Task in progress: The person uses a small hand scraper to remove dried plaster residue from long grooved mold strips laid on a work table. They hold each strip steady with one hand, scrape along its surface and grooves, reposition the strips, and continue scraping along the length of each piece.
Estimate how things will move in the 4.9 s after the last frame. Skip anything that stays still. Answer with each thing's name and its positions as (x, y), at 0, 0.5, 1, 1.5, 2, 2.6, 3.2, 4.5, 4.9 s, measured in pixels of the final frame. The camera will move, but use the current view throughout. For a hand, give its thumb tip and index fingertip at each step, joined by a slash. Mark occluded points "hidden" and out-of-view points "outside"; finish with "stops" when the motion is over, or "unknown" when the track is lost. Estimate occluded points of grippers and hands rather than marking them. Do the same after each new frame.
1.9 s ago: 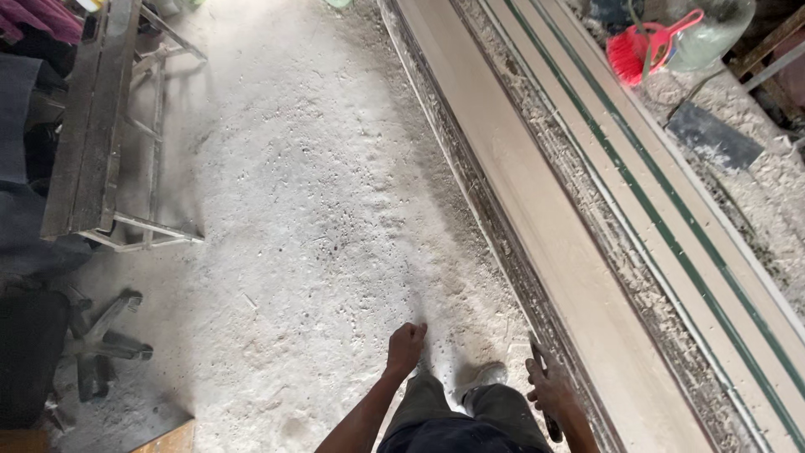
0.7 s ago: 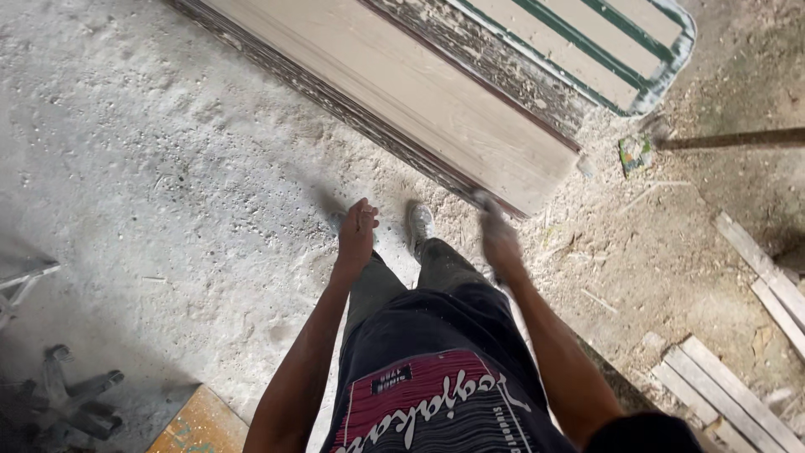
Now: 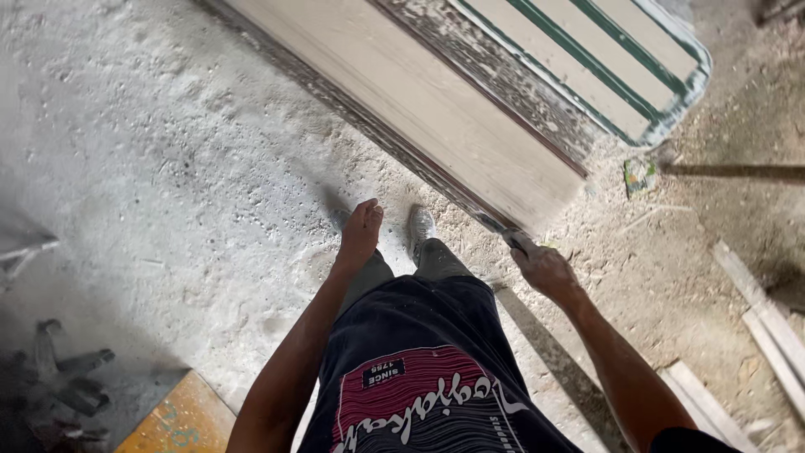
small hand scraper: (509, 238) (378, 125) outside outside outside outside outside outside outside
left hand: (379, 211)/(375, 201) (313, 149)/(312, 143) (132, 67)/(140, 67) outside/(13, 20) outside outside outside outside outside
right hand: (511, 247)/(511, 232) (359, 120)/(366, 112) outside outside outside outside outside outside outside

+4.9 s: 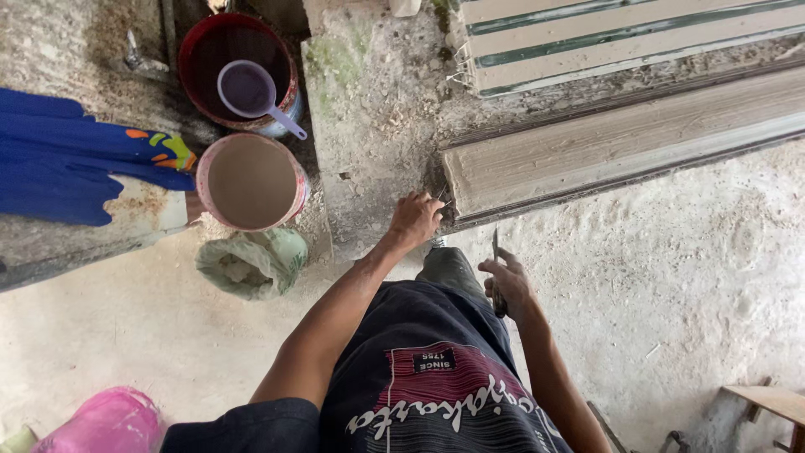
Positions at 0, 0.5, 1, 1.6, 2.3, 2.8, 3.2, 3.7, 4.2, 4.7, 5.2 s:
small hand scraper: (496, 258) (488, 190) (454, 136) (407, 109) (464, 116) (445, 113) (437, 93) (523, 102) (414, 123) (503, 127) (575, 122)
left hand: (441, 216)/(439, 206) (449, 210)/(443, 188) (489, 219)/(464, 173) (488, 209)/(464, 165) (495, 207)/(466, 160) (492, 206)/(464, 160) (492, 204)/(467, 155) (493, 201)/(468, 156) (487, 209)/(464, 163) (484, 218)/(462, 171) (477, 232)/(453, 187)
right hand: (493, 259)/(499, 249) (497, 216)/(500, 192) (478, 135)/(462, 127) (447, 121)/(438, 108) (460, 119)/(457, 108) (437, 109)/(437, 98) (432, 95)/(431, 84) (537, 107)/(526, 100) (443, 122)/(443, 122) (521, 121)/(532, 132) (608, 120)/(599, 118)

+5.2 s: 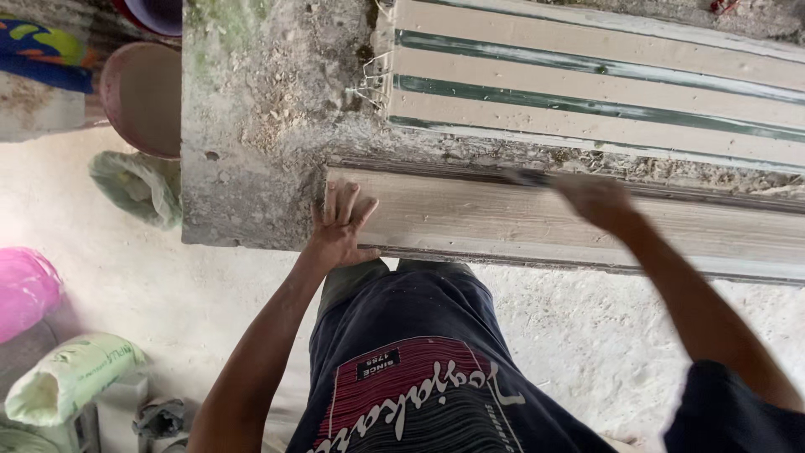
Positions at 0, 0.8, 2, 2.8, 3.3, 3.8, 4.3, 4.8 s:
small hand scraper: (533, 179) (444, 175) (389, 168) (379, 168) (379, 152) (392, 135) (387, 137) (385, 121)
left hand: (378, 257)/(373, 201) (363, 260)/(357, 202) (381, 110)/(368, 96) (420, 131)/(407, 134) (424, 139)/(409, 143) (401, 90)/(381, 67) (386, 90)/(366, 106) (422, 93)/(405, 92)
right hand: (563, 193)/(559, 185) (459, 190)/(449, 172) (386, 186)/(396, 157) (369, 179)/(387, 148) (367, 161)/(386, 140) (380, 162)/(397, 140) (383, 145)/(401, 121) (373, 148)/(386, 128)

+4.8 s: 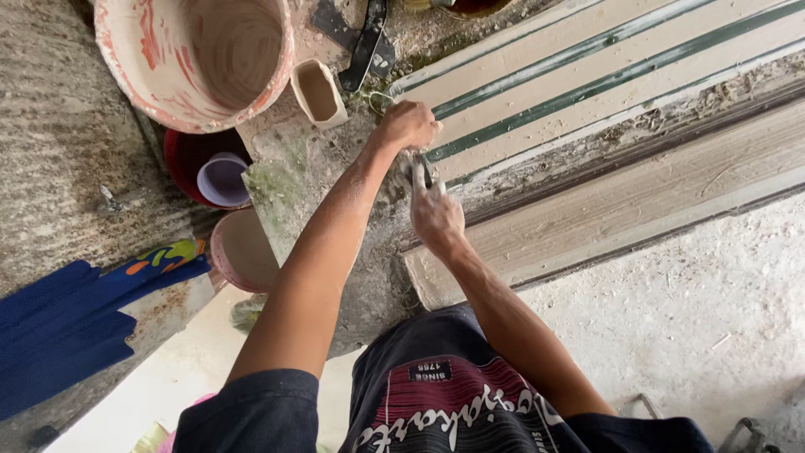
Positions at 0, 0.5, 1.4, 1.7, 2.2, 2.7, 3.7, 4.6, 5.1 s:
small hand scraper: (420, 170) (418, 169) (419, 198) (417, 201) (435, 174) (456, 141) (426, 152) (400, 138) (412, 159)
left hand: (439, 129)/(424, 136) (438, 128)/(426, 139) (430, 116)/(421, 121) (434, 137)/(429, 140) (444, 141)/(442, 152) (428, 166)/(428, 177) (391, 96)/(390, 72) (429, 96)/(422, 111) (396, 89)/(396, 94)
right hand: (420, 199)/(423, 174) (415, 188)/(418, 158) (416, 217)/(422, 192) (416, 216)/(421, 191) (421, 215)/(424, 203) (458, 157)/(452, 129) (415, 158)/(421, 134) (394, 161)/(402, 133) (405, 173)/(409, 141)

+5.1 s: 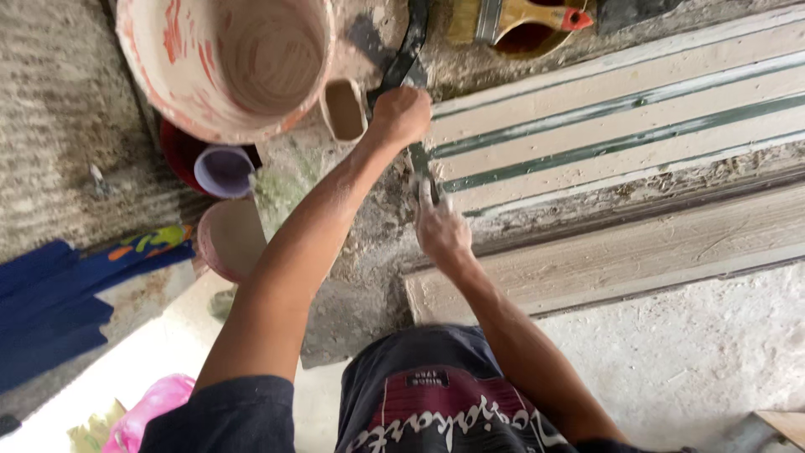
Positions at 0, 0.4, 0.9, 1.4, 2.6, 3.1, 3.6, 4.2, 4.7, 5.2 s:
small hand scraper: (425, 182) (432, 183) (419, 250) (423, 201) (408, 128) (404, 124) (367, 139) (369, 183) (436, 251) (503, 231)
left hand: (418, 108)/(417, 113) (425, 105)/(425, 108) (429, 179)/(419, 167) (504, 192)/(500, 193) (468, 216)/(468, 207) (394, 245)/(392, 235) (353, 240)/(346, 229) (338, 175)/(298, 141) (417, 141)/(397, 102) (378, 216)/(372, 178)
right hand: (417, 195)/(425, 163) (432, 195)/(423, 160) (418, 257)/(417, 240) (418, 196)/(418, 176) (413, 170)/(417, 166) (406, 146)/(411, 124) (371, 155)/(367, 128) (385, 205)/(377, 178) (446, 282)/(453, 246) (519, 244)/(501, 225)

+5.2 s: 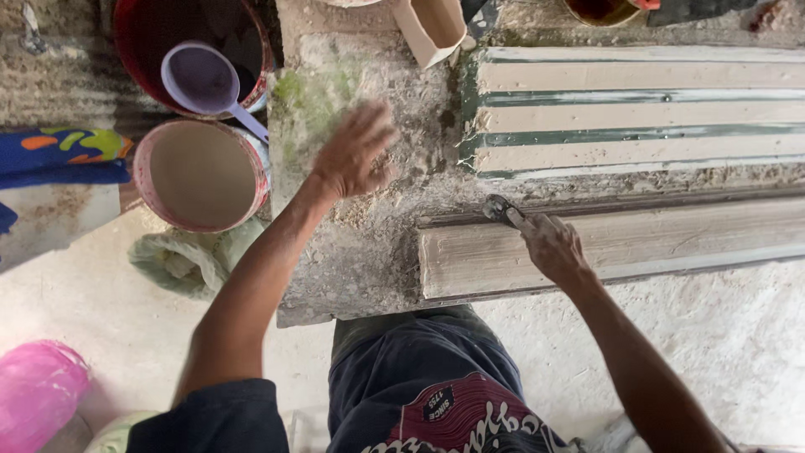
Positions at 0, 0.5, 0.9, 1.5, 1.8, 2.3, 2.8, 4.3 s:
small hand scraper: (504, 211) (507, 204) (439, 199) (495, 250) (466, 283) (467, 289) (423, 288) (341, 253)
left hand: (389, 173)/(387, 132) (399, 213)/(402, 164) (369, 240)/(366, 187) (375, 277)/(388, 240) (357, 268)/(346, 218) (380, 286)/(379, 256) (294, 265)/(293, 262) (289, 222)/(304, 223)
right hand: (517, 226)/(504, 205) (502, 208)/(491, 201) (457, 192)/(435, 191) (512, 272)/(502, 250) (487, 306)/(478, 283) (482, 311)/(474, 287) (439, 307)/(432, 285) (375, 236)/(357, 238)

